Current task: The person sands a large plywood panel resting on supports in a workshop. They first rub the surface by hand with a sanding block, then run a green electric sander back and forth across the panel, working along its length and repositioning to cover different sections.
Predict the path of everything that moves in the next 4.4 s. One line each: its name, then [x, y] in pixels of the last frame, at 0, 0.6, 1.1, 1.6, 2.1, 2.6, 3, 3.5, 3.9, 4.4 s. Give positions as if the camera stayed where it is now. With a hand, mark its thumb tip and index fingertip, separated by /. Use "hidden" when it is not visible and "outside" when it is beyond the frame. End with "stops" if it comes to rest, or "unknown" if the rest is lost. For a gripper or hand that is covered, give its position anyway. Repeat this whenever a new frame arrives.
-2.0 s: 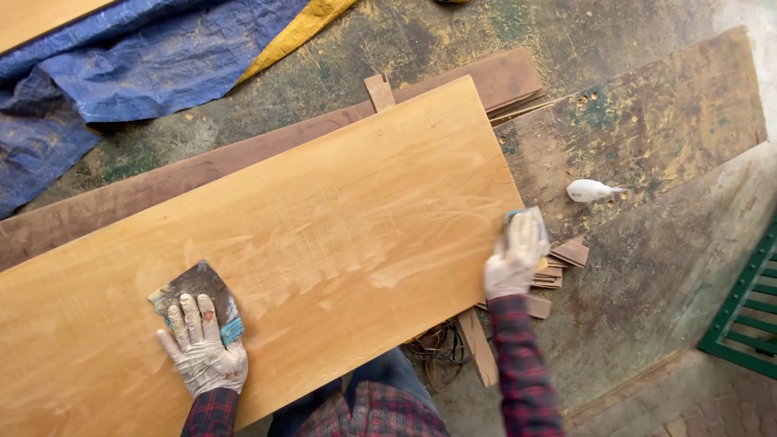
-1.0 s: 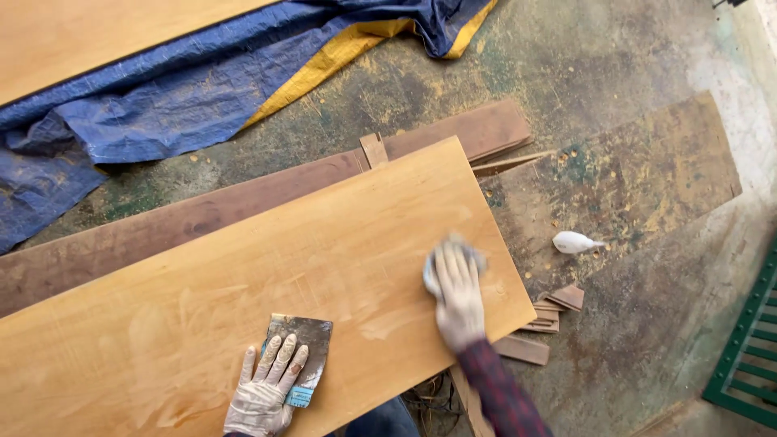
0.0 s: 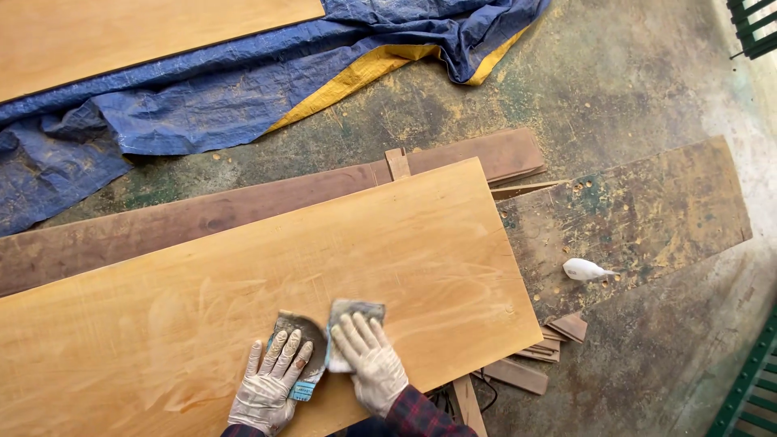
worn grey-blue sanding pad: [356, 330] [407, 290] [297, 401] [241, 347] [156, 402] [188, 402] [262, 397] [270, 371] [211, 383] [178, 408]
metal scraper with blue grip: [300, 348] [237, 338] [191, 365] [157, 365] [108, 339] [109, 331] [111, 335] [118, 332] [109, 331] [108, 332]
left hand: [299, 382]/[311, 340] [253, 375]/[247, 334] [210, 391]/[195, 356] [186, 389]/[168, 355] [142, 369]/[119, 335] [140, 358]/[120, 320] [143, 357]/[121, 320] [147, 358]/[127, 319] [139, 351]/[123, 317] [138, 353]/[121, 319]
right hand: [377, 346]/[362, 303] [409, 318]/[390, 290] [319, 431]/[279, 405] [253, 377]/[218, 351] outside/[138, 402] [209, 425]/[190, 390] [246, 418]/[244, 391] [260, 390]/[255, 358] [216, 419]/[196, 378] [188, 433]/[170, 396]

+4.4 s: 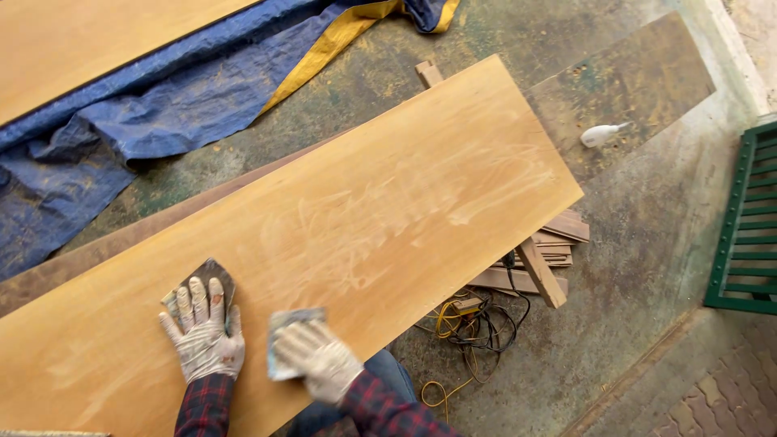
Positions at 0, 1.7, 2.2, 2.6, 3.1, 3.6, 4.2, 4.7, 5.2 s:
worn grey-blue sanding pad: [296, 340] [561, 169] [551, 201] [284, 316] [293, 321] [309, 281] [349, 168] [290, 206] [256, 341]
metal scraper with blue grip: [204, 294] [461, 272] [251, 369] [248, 363] [197, 373] [199, 376] [204, 372] [200, 386] [203, 416]
left hand: [235, 309]/[213, 280] [447, 316]/[462, 272] [282, 371]/[256, 348] [280, 376]/[244, 346] [243, 369]/[196, 356] [240, 370]/[198, 359] [247, 367]/[204, 354] [248, 376]/[199, 371] [239, 393]/[200, 401]
right hand: [311, 359]/[286, 330] [547, 183]/[553, 161] [530, 280]/[511, 257] [315, 346]/[274, 330] [329, 344]/[287, 333] [339, 295]/[296, 290] [354, 222]/[323, 212] [315, 238]/[281, 228] [301, 349]/[256, 358]

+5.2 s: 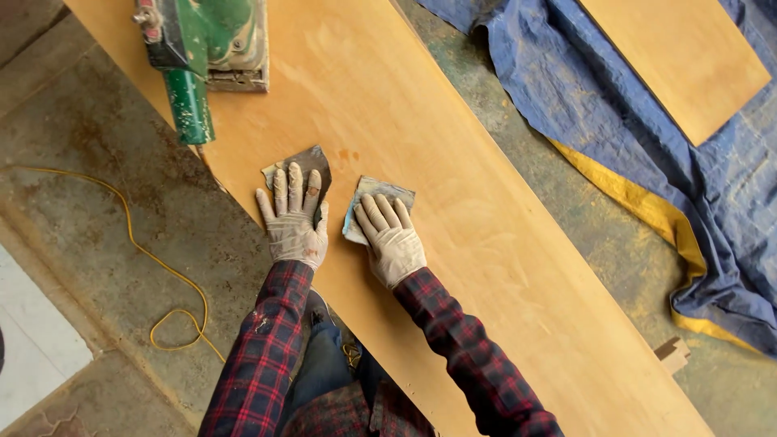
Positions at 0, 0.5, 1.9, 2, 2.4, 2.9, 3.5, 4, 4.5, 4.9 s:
worn grey-blue sanding pad: [379, 208] [353, 210] [324, 285] [310, 286] [280, 280] [84, 19] outside [364, 86] [543, 314] [551, 332]
metal scraper with blue grip: [301, 176] [281, 185] [311, 282] hidden hidden hidden hidden hidden [523, 303] [527, 325]
green electric sander: [209, 36] [209, 36] [209, 36] [209, 36] [209, 36] [209, 36] [253, 41] [330, 197] [486, 387] [493, 412]
left hand: [325, 203]/[314, 169] [313, 209]/[292, 178] [315, 298]/[330, 279] [297, 287]/[312, 266] [267, 283]/[275, 267] [49, 28]/[91, 6] outside [352, 70]/[370, 59] [493, 302]/[514, 286] [497, 323]/[518, 308]
right hand: [377, 253]/[363, 213] [366, 248]/[342, 208] [352, 311]/[363, 289] [390, 295]/[412, 272] [397, 268]/[428, 245] [413, 342]/[451, 339] [242, 120]/[276, 127] [348, 290]/[368, 259] outside/[502, 426] outside/[507, 434]

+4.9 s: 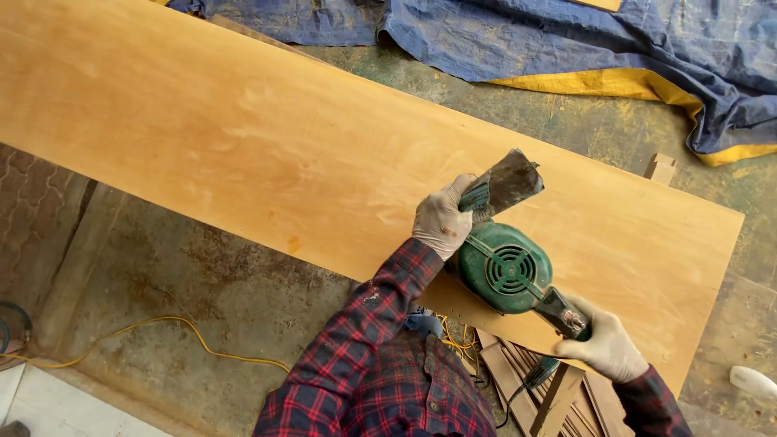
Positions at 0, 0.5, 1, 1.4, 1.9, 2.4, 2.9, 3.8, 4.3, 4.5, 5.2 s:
worn grey-blue sanding pad: [511, 181] [496, 185] [516, 162] [518, 159] [461, 145] [453, 133] [447, 136] [476, 167] [579, 217] [618, 233] hidden
metal scraper with blue grip: [492, 188] [475, 193] [497, 160] [503, 157] [445, 146] [439, 130] [433, 134] [461, 171] [564, 221] [602, 239] [666, 271]
green electric sander: [506, 268] [506, 267] [507, 244] [507, 233] [461, 215] [455, 206] [449, 211] [513, 248] [627, 306] [663, 321] [697, 339]
left hand: [472, 203]/[476, 179] [462, 204]/[467, 186] [489, 163]/[484, 158] [480, 162]/[485, 150] [427, 155]/[432, 140] [423, 141]/[420, 132] [417, 147]/[417, 134] [449, 181]/[448, 170] [546, 235]/[547, 220] [583, 255]/[586, 237] [637, 281]/[642, 262]
right hand: [556, 337]/[553, 302] [544, 312]/[564, 294] [532, 303]/[555, 288] [519, 297]/[547, 283] [489, 274]/[513, 254] [484, 267]/[508, 245] [479, 271]/[501, 251] [562, 265]/[569, 250] [648, 310]/[661, 286] [677, 326]/[692, 303] [706, 347]/[728, 328]

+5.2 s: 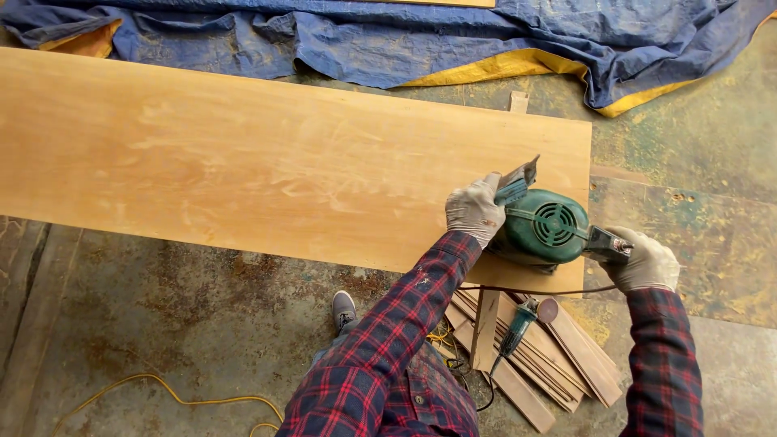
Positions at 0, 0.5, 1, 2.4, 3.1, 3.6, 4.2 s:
worn grey-blue sanding pad: hidden hidden hidden hidden [404, 142] [372, 131] [326, 136]
metal scraper with blue grip: [517, 182] [506, 181] [487, 174] [430, 159] [390, 146] [360, 128] [311, 134]
green electric sander: [545, 228] [536, 226] [521, 219] [465, 201] [432, 195] [400, 187] [354, 191]
left hand: [500, 198]/[496, 179] [486, 199]/[488, 177] [471, 194]/[471, 171] [420, 173]/[417, 157] [387, 153]/[387, 143] [352, 135]/[352, 137] [305, 140]/[306, 146]
right hand: [595, 255]/[605, 231] [590, 253]/[598, 226] [576, 247]/[583, 218] [529, 224]/[532, 195] [500, 217]/[504, 198] [467, 208]/[471, 190] [416, 216]/[423, 188]

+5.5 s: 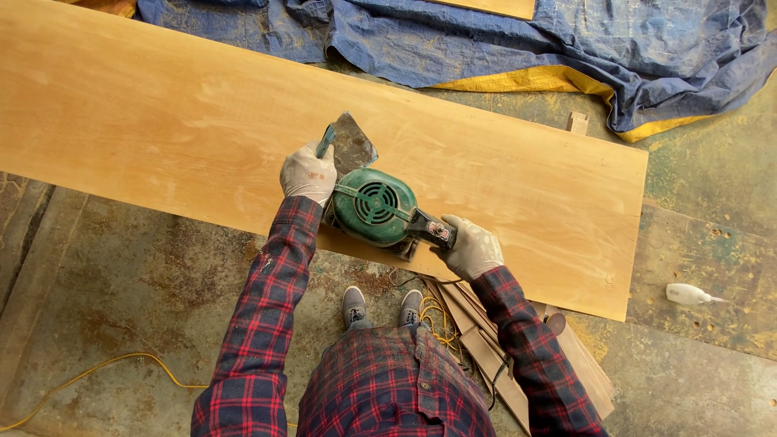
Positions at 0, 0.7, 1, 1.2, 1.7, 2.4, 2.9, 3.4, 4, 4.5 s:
worn grey-blue sanding pad: [352, 143] [388, 158] [389, 160] [380, 157] [330, 140] [288, 130] [301, 133] [330, 155] [366, 167] [373, 122]
metal scraper with blue grip: [336, 140] [374, 157] [374, 160] [365, 156] [313, 139] [271, 130] [284, 133] [315, 158] [350, 172] [359, 125]
green electric sander: [374, 208] [412, 218] [412, 221] [404, 218] [357, 201] [319, 189] [331, 189] [356, 210] [391, 222] [397, 181]
left hand: [331, 147]/[328, 155] [367, 165]/[363, 172] [368, 168]/[365, 172] [359, 164]/[357, 173] [310, 146]/[306, 148] [266, 136]/[265, 145] [278, 139]/[276, 141] [306, 165]/[304, 168] [342, 179]/[339, 180] [353, 133]/[349, 133]
right hand: [434, 249]/[446, 217] [469, 251]/[477, 222] [470, 254]/[477, 225] [462, 251]/[469, 221] [422, 238]/[427, 208] [390, 224]/[393, 197] [400, 218]/[399, 191] [420, 244]/[421, 212] [455, 251]/[455, 223] [465, 205]/[470, 189]

